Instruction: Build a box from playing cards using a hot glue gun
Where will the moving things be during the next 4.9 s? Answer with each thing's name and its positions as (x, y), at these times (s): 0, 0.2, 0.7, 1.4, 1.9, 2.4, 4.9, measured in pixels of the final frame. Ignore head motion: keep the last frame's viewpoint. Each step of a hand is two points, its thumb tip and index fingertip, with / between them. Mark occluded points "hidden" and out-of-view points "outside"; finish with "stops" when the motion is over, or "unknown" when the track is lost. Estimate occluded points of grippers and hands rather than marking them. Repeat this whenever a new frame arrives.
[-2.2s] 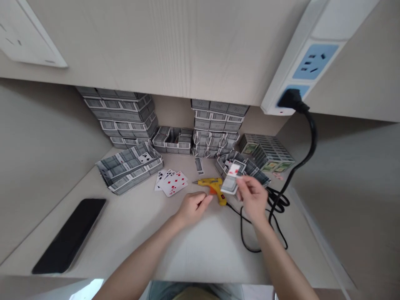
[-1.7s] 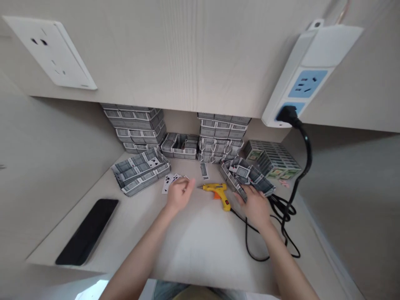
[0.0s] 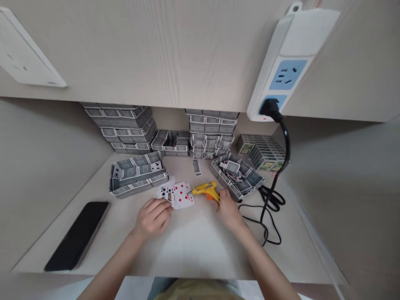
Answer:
yellow hot glue gun: (209, 190) (230, 183) (288, 190) (277, 190) stops
playing-card box filled with card pieces: (237, 175) (237, 175) (237, 175) (237, 175) (234, 175) (232, 178) (206, 200)
pile of face-up playing cards: (176, 195) (176, 195) (176, 195) (176, 195) (176, 195) (177, 196) (158, 195)
left hand: (169, 211)/(174, 212) (169, 213)/(175, 214) (174, 211)/(179, 212) (175, 211)/(180, 213) (172, 207)/(178, 207) (180, 204)/(180, 195) (194, 199)/(200, 194)
right hand: (213, 199)/(215, 194) (233, 196)/(238, 189) (284, 202)/(290, 199) (279, 201)/(279, 197) (250, 187)/(251, 183) (233, 191)/(233, 192) unknown

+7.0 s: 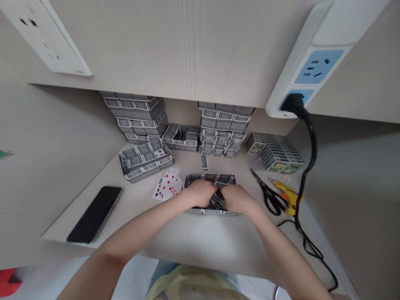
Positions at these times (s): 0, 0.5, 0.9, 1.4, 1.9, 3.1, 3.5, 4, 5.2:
playing-card box filled with card pieces: (212, 195) (212, 195) (212, 195) (212, 195) (212, 195) (214, 197) (220, 193) (210, 188) (223, 190)
bunch of cut card pieces: (216, 198) (223, 188) (237, 168) (216, 171) (183, 195) stops
left hand: (208, 200)/(215, 193) (206, 194)/(213, 189) (205, 182)/(211, 180) (172, 179)/(168, 171) (158, 174)/(158, 169) (198, 180)/(198, 180) (202, 196)/(198, 198) (188, 172)/(187, 161) (189, 152)/(194, 145)
right hand: (225, 202)/(224, 199) (232, 185)/(230, 188) (241, 176)/(240, 175) (221, 176)/(222, 173) (184, 167)/(184, 162) (228, 180)/(227, 179) (220, 186)/(217, 181) (208, 221)/(211, 219) (242, 189)/(238, 189)

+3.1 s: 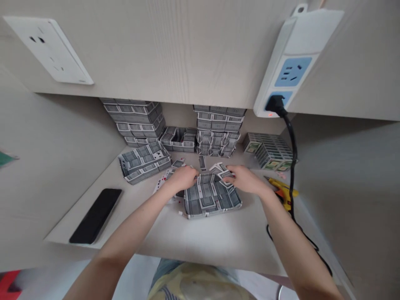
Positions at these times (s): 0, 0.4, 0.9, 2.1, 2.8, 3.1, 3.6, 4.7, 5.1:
playing-card box filled with card pieces: (212, 196) (217, 192) (207, 186) (220, 188) (222, 189) (223, 191) (221, 189) stops
left hand: (195, 179)/(196, 180) (200, 194)/(196, 197) (186, 172)/(185, 162) (185, 153)/(190, 145) (190, 178)/(195, 160) (194, 183)/(197, 166) (188, 169)/(194, 162) (216, 176)/(218, 177) (179, 181)/(177, 166)
right hand: (224, 179)/(223, 178) (216, 184)/(213, 180) (206, 218)/(209, 216) (238, 187)/(234, 187) (243, 185)/(236, 176) (242, 181)/(234, 175) (239, 179)/(233, 174) (232, 182)/(228, 181) (240, 185)/(237, 179)

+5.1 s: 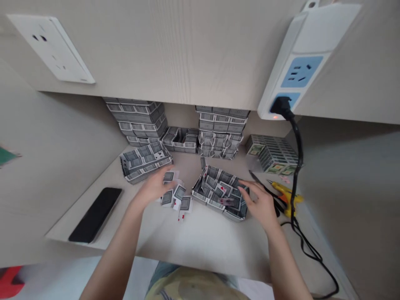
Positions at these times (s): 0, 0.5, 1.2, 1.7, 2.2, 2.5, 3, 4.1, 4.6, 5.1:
playing-card box filled with card pieces: (221, 193) (221, 193) (221, 193) (221, 193) (221, 193) (221, 193) (214, 183) (220, 188) stops
pile of face-up playing cards: (163, 188) (163, 188) (163, 188) (163, 188) (163, 188) (163, 188) (163, 188) (163, 188) (176, 189) (170, 183)
folded playing card strip: hidden hidden hidden hidden hidden hidden (223, 202) (256, 193) (260, 192) (241, 197)
bunch of cut card pieces: (178, 198) (182, 202) (190, 208) (229, 185) (229, 190) (213, 200) stops
left hand: (180, 182)/(178, 167) (176, 191)/(182, 184) (181, 199)/(175, 187) (173, 190)/(170, 184) (199, 175)/(196, 163) (188, 175)/(190, 170) (175, 172)/(175, 171) (213, 170)/(210, 170) (192, 194)/(186, 177) (176, 188)/(174, 177)
right hand: (242, 190)/(238, 183) (185, 227)/(183, 202) (193, 211)/(188, 196) (226, 190)/(227, 180) (232, 192)/(233, 183) (230, 201)/(228, 195) (216, 204)/(216, 204) (259, 191)/(258, 188) (262, 189)/(260, 186) (237, 195)/(234, 193)

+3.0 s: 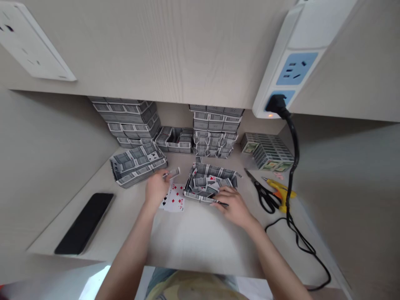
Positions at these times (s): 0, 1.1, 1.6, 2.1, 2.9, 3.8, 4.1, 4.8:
playing-card box filled with card pieces: (211, 184) (216, 188) (219, 189) (219, 189) (208, 206) (213, 206) stops
pile of face-up playing cards: (173, 198) (173, 198) (171, 192) (165, 185) (160, 189) stops
folded playing card strip: (220, 203) (252, 192) (256, 190) (238, 196) (226, 177) (206, 170) (205, 171) (201, 171)
left hand: (170, 174)/(170, 173) (209, 170)/(206, 170) (188, 195)/(182, 178) (171, 190)/(169, 179) (196, 173)/(201, 171) (194, 175)/(199, 175) (194, 174)/(198, 178) (194, 173)/(202, 176)
right hand: (213, 205)/(213, 204) (256, 189)/(254, 186) (258, 188)/(256, 184) (234, 194)/(231, 192) (225, 180)/(224, 176) (210, 170)/(205, 171) (207, 170)/(202, 171) (204, 170)/(200, 170)

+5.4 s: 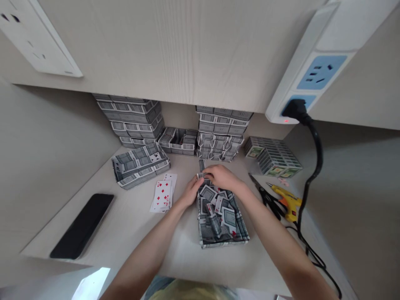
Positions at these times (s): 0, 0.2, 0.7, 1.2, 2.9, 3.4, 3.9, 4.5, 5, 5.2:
folded playing card strip: (203, 177) (202, 179) (202, 179) (205, 178) (211, 181) (216, 183) (215, 184) (210, 180) (206, 184) (207, 184)
right hand: (206, 176)/(202, 177) (208, 177)/(201, 179) (209, 176)/(203, 178) (210, 178)/(203, 178) (219, 180)/(213, 181) (214, 185)/(213, 186) (213, 184)/(212, 183) (214, 182)/(211, 180) (212, 181)/(208, 182) (215, 182)/(211, 175)

